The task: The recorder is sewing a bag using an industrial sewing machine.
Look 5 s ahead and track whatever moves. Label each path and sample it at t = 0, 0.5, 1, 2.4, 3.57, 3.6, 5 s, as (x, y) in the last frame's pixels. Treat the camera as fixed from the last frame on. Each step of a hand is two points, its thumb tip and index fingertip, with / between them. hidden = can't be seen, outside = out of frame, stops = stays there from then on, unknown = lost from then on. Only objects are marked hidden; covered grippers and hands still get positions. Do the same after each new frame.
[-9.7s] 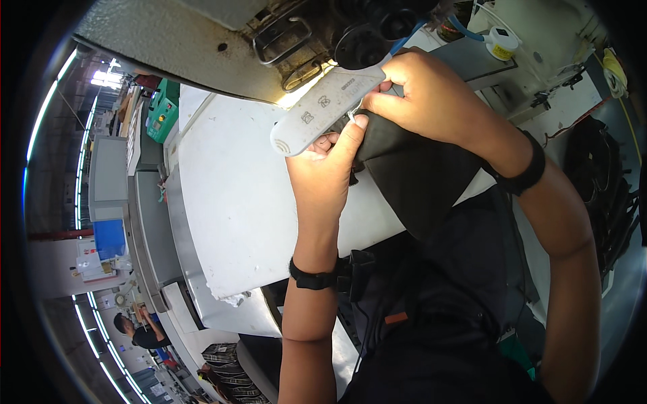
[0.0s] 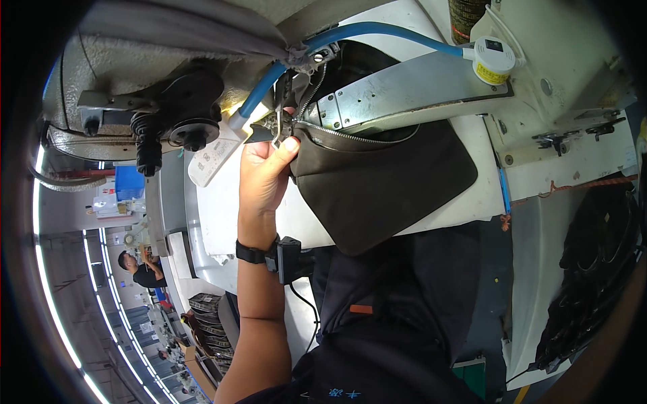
dark olive zippered bag: (374, 172) (375, 172) (379, 162) (359, 179) (347, 164) (348, 165) (345, 185)
left hand: (293, 141)/(289, 109) (293, 143)/(289, 112) (305, 130)/(300, 111) (295, 105)/(307, 87) (296, 89)/(308, 72) (296, 91)/(308, 73) (309, 169)/(295, 126)

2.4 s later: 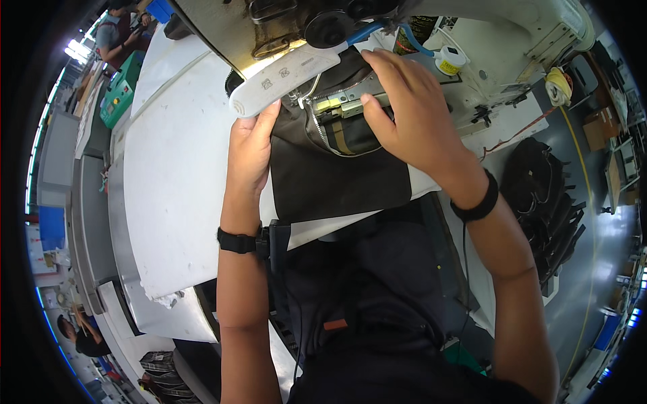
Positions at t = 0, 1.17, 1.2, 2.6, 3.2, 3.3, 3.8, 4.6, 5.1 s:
dark olive zippered bag: (339, 162) (329, 147) (329, 149) (338, 160) (334, 168) stops
left hand: (271, 97)/(275, 85) (276, 80)/(283, 69) (277, 81)/(282, 70) (299, 150)/(284, 109) (290, 117)/(286, 110) (295, 116)/(289, 109) (291, 110)/(292, 107) (294, 113)/(289, 108) (300, 114)/(294, 108)
right hand: (369, 96)/(368, 59) (374, 118)/(357, 96) (373, 116)/(352, 96) (346, 125)/(312, 104) (339, 126)/(308, 105) (340, 124)/(308, 105) (343, 124)/(307, 105) (341, 123)/(309, 107) (346, 123)/(313, 105)

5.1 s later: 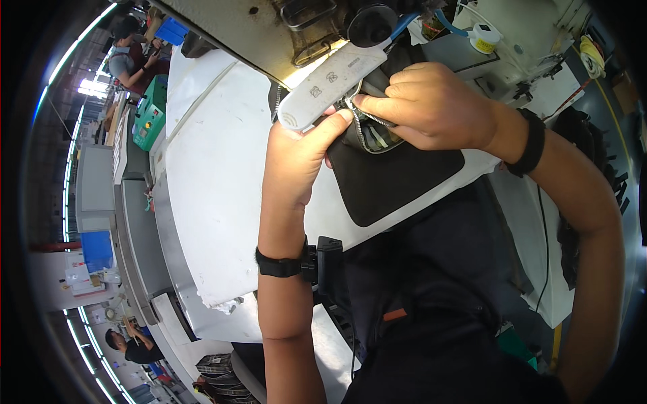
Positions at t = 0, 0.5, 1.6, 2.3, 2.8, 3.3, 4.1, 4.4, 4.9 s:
dark olive zippered bag: (384, 165) (386, 163) (386, 161) (384, 158) (383, 148) (368, 139) (359, 209) (362, 198) (368, 208)
left hand: (345, 112)/(338, 107) (341, 111)/(334, 107) (341, 114)/(330, 104) (337, 108)/(330, 99) (339, 98)/(329, 100) (346, 141)/(321, 106) (342, 145)/(330, 114) (333, 154)/(324, 120) (329, 156)/(323, 122)
right hand: (393, 116)/(357, 102) (385, 120)/(357, 104) (383, 117)/(369, 103) (378, 107)/(372, 97) (431, 119)/(403, 92) (387, 131)/(387, 110) (363, 195)/(388, 189) (391, 211)/(405, 208) (402, 200)/(399, 198)

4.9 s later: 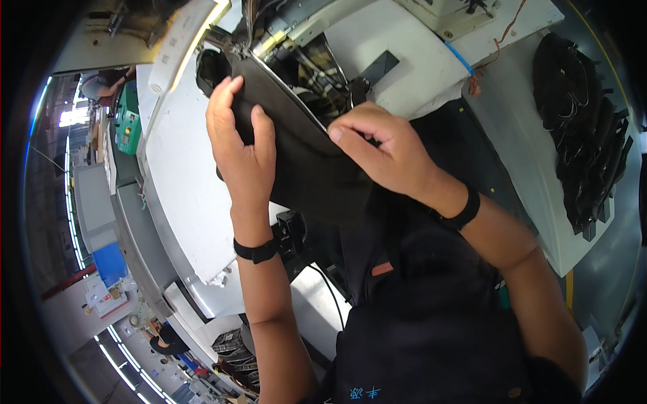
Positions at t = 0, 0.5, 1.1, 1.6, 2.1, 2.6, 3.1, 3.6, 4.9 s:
dark olive zippered bag: (301, 151) (312, 149) (312, 147) (312, 158) (311, 162) (310, 165) (308, 163) (301, 163) (280, 151)
left hand: (256, 108)/(239, 79) (302, 140)/(293, 123) (303, 155)/(303, 143) (281, 120)/(302, 87) (303, 119)/(322, 93) (311, 119)/(321, 103) (313, 115)/(321, 109) (313, 114)/(315, 119) (255, 119)/(231, 106)
right hand: (334, 136)/(336, 135) (340, 131)/(339, 129) (335, 132)/(329, 124) (338, 129)/(330, 120) (339, 127)/(329, 119) (337, 126)/(330, 119) (342, 125)/(336, 122) (345, 126)/(337, 116) (307, 145)/(332, 159)

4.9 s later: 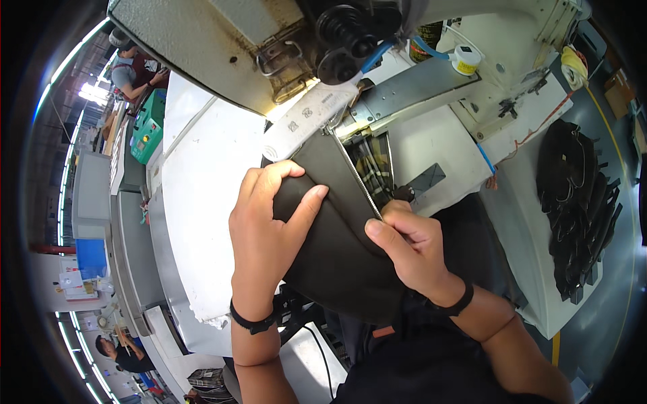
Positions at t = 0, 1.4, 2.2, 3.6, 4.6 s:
dark olive zippered bag: (339, 227) (312, 224) (299, 208) (315, 171) (321, 183)
left hand: (317, 191)/(297, 173) (287, 151)/(277, 141) (263, 136)/(252, 117) (347, 235)/(355, 205) (362, 237)/(376, 226)
right hand: (365, 227)/(381, 242) (350, 175)/(373, 208) (329, 143)/(350, 172) (377, 208)/(392, 196) (388, 214)/(376, 211)

